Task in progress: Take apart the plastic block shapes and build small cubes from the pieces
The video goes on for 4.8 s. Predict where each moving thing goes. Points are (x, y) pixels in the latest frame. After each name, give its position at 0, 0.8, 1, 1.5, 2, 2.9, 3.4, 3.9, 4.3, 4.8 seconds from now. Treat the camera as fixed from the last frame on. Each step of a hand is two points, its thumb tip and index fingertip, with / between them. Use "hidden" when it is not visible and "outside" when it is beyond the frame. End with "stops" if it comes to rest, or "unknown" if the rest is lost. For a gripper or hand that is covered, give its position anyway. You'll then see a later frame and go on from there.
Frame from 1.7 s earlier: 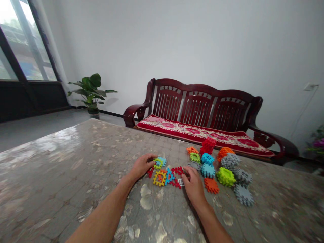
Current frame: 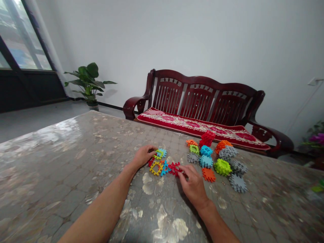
red triangle block piece: (174, 167) (175, 171) (178, 170) (181, 168) (178, 170) stops
right hand: (182, 172)/(177, 168) (176, 178)/(173, 166) (180, 176)/(177, 167) (186, 170)/(182, 166) (183, 176)/(175, 164) (183, 171)/(178, 164) (185, 172)/(177, 166) (185, 171)/(178, 165) (180, 172)/(176, 165) (186, 171)/(177, 163)

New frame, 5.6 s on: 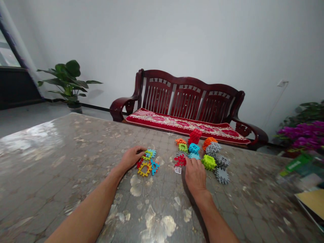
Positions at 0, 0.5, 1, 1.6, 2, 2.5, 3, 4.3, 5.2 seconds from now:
red triangle block piece: (181, 160) (175, 165) (178, 164) stops
red triangle block piece: (139, 163) (139, 163) (139, 163) (139, 163) (139, 163) (139, 163) (139, 166) (147, 156) (177, 156)
white window lattice piece: (178, 170) (178, 170) (178, 170) (178, 170) (175, 171) hidden hidden hidden (162, 180)
left hand: (144, 153)/(146, 151) (145, 152)/(146, 151) (145, 152)/(146, 151) (144, 153)/(146, 151) (144, 153)/(146, 152) (142, 153)/(145, 150) (141, 163)/(139, 158) (144, 157)/(147, 146) (141, 150)/(144, 141)
right hand: (188, 164)/(184, 159) (183, 170)/(180, 164) (184, 168)/(181, 163) (182, 168)/(180, 167) (178, 175)/(176, 175) (161, 179)/(154, 170) (153, 173)/(150, 164) (159, 169)/(156, 161) (181, 159)/(178, 152)

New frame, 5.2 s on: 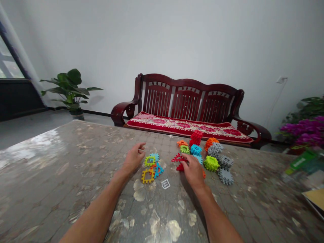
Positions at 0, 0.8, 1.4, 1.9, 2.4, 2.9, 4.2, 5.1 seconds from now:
red triangle block piece: (179, 158) (182, 166) stops
yellow square frame piece: (148, 175) (148, 175) (148, 175) (146, 174) (147, 174) (146, 168) stops
blue triangle block piece: (158, 171) (158, 171) (158, 171) (156, 171) (162, 163) (164, 160) (156, 163) (156, 163)
orange square frame piece: hidden hidden hidden hidden (156, 168) (154, 166) (159, 162) (156, 161)
left hand: (143, 154)/(145, 145) (136, 156)/(139, 152) (138, 156)/(141, 153) (142, 158)/(145, 154) (145, 170)/(148, 158) (142, 164)/(146, 159) (147, 162)/(148, 159) (152, 157)/(150, 164)
right hand: (184, 161)/(180, 155) (188, 167)/(185, 161) (171, 172)/(166, 167) (154, 177)/(153, 167) (162, 168)/(158, 161) (157, 172)/(155, 167) (161, 166)/(163, 156) (161, 166)/(157, 160)

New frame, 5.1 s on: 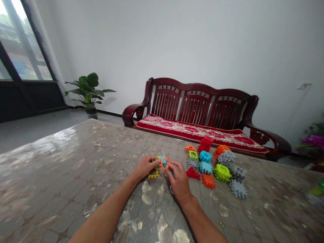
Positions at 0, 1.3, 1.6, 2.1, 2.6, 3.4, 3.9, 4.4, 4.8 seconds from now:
lime green square frame piece: (159, 159) (159, 159) (159, 159) (158, 161) (160, 161) (161, 160) (165, 166) stops
orange square frame piece: (165, 164) (180, 153) stops
left hand: (161, 160)/(158, 167) (152, 155)/(152, 161) (151, 158)/(153, 158) (155, 161)/(154, 158) (156, 161)/(154, 161) (158, 160)/(156, 161) (162, 166)/(158, 166) (162, 166)/(158, 167) (158, 156)/(156, 162)
right hand: (170, 171)/(166, 164) (183, 157)/(180, 157) (179, 159)/(176, 157) (165, 176)/(160, 174) (165, 176)/(161, 171) (169, 174)/(169, 158) (168, 174)/(169, 160) (169, 174)/(168, 163) (171, 173)/(169, 161)

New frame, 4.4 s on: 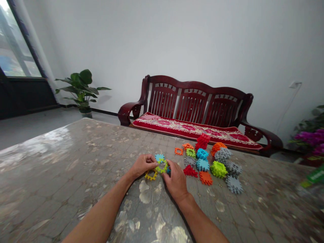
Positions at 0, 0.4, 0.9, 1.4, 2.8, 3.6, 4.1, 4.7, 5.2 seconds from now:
lime green square frame piece: (161, 166) (163, 164) (168, 167) (180, 164) (167, 164) (162, 164) (162, 172) stops
left hand: (159, 165)/(155, 166) (155, 155)/(153, 160) (155, 157)/(153, 162) (156, 158)/(154, 162) (153, 157)/(155, 157) (160, 165)/(162, 156) (160, 165)/(163, 164) (147, 156)/(151, 153) (148, 158)/(152, 156)
right hand: (167, 172)/(166, 161) (168, 172)/(167, 160) (175, 174)/(172, 162) (185, 171)/(184, 161) (174, 170)/(172, 166) (177, 174)/(172, 164) (184, 170)/(180, 161) (196, 169)/(193, 159) (192, 168)/(189, 159)

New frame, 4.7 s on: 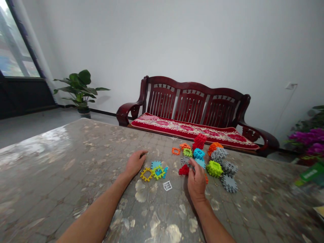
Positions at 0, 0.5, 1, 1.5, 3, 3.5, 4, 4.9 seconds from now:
red triangle block piece: (183, 171) (183, 171) (183, 171) (183, 171) (183, 171) (183, 171) (172, 164) (167, 162)
red triangle block piece: (184, 169) (184, 169) (184, 169) (182, 170) (178, 168) (175, 161) (172, 157) (172, 157)
left hand: (144, 156)/(148, 153) (145, 157)/(149, 155) (146, 157)/(149, 156) (145, 158)/(149, 156) (145, 158)/(149, 157) (145, 158)/(149, 157) (146, 158)/(150, 157) (157, 162)/(158, 158)
right hand: (192, 169)/(190, 158) (189, 167)/(186, 159) (188, 168)/(186, 159) (184, 174)/(181, 164) (184, 173)/(179, 167) (181, 165)/(177, 158) (178, 172)/(178, 166) (180, 166)/(179, 156)

